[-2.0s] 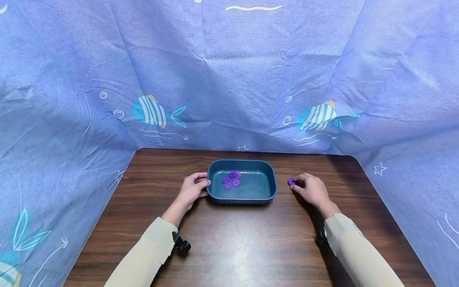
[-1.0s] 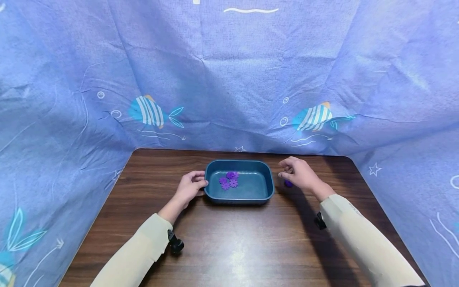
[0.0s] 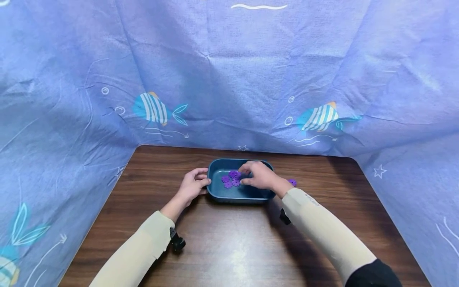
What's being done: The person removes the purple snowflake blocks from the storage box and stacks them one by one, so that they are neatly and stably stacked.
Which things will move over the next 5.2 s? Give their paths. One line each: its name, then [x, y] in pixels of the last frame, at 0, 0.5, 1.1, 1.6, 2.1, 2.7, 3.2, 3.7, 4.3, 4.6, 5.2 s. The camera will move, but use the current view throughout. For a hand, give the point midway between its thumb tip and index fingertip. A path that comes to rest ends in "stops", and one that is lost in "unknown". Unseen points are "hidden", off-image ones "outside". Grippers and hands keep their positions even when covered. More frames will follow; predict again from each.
purple snowflake block: [236, 182] [236, 182] [237, 182] [236, 182] [238, 181] [241, 178] [254, 173] [266, 170] [280, 173] [286, 176] [292, 180]
right hand: [240, 178] [234, 184] [235, 184] [235, 185] [237, 183] [240, 179] [253, 174] [266, 171] [281, 174] [286, 177] [294, 182]

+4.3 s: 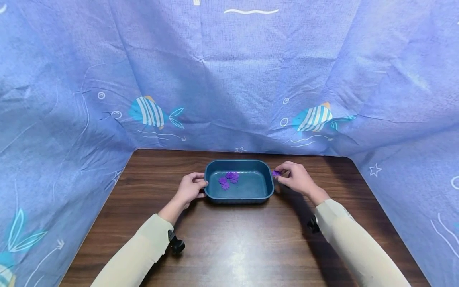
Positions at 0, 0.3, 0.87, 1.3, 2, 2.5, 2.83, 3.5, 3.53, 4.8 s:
purple snowflake block: [276, 174] [282, 176] [288, 180] stops
right hand: [277, 175] [283, 177] [291, 182] [291, 183] [291, 183] [291, 183] [291, 184] [277, 172] [276, 172] [236, 178]

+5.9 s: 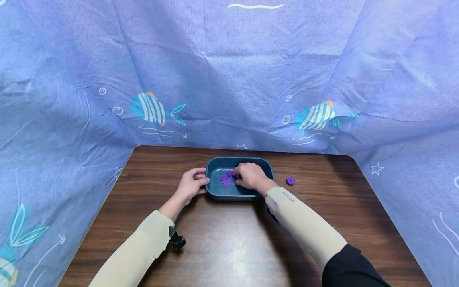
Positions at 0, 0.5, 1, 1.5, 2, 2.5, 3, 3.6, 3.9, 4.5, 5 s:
purple snowflake block: [237, 177] [236, 177] [236, 177] [238, 177] [245, 175] [257, 171] [268, 171] [285, 175] [290, 178] stops
right hand: [234, 180] [233, 180] [234, 179] [238, 179] [245, 176] [256, 172] [268, 172] [286, 176] [291, 178] [293, 181] [293, 182]

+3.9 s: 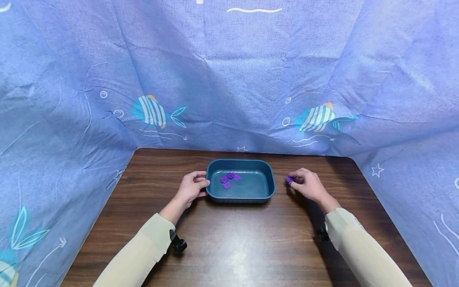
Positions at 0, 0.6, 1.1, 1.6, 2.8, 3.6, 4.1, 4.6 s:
right hand: [291, 180] [293, 183] [293, 183] [293, 183] [263, 167] [238, 175] [235, 177] [234, 178]

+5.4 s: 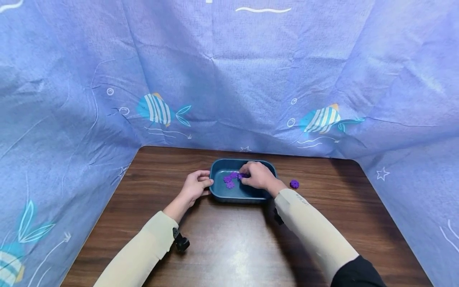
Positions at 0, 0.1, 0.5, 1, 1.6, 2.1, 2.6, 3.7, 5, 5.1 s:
purple snowflake block: [241, 176] [243, 175] [252, 171] [268, 170] [289, 177] [294, 182] stops
right hand: [241, 177] [242, 177] [251, 173] [268, 171] [290, 177] [298, 183] [296, 184] [296, 179] [238, 176] [236, 176]

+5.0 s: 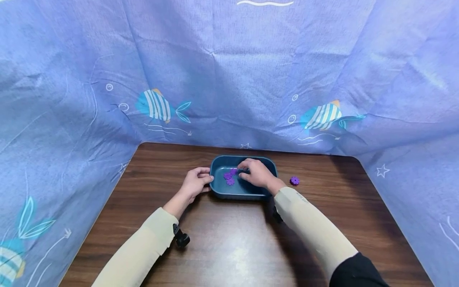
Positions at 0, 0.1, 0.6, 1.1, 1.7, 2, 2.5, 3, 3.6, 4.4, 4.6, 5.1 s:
purple snowflake block: [234, 171] [234, 171] [235, 172] [234, 175] [235, 175] [236, 175] [242, 169] [257, 166] [273, 168] [294, 178] stops
right hand: [238, 173] [237, 173] [234, 174] [233, 176] [233, 177] [234, 177] [241, 172] [256, 167] [275, 170] [296, 178] [298, 180] [298, 182]

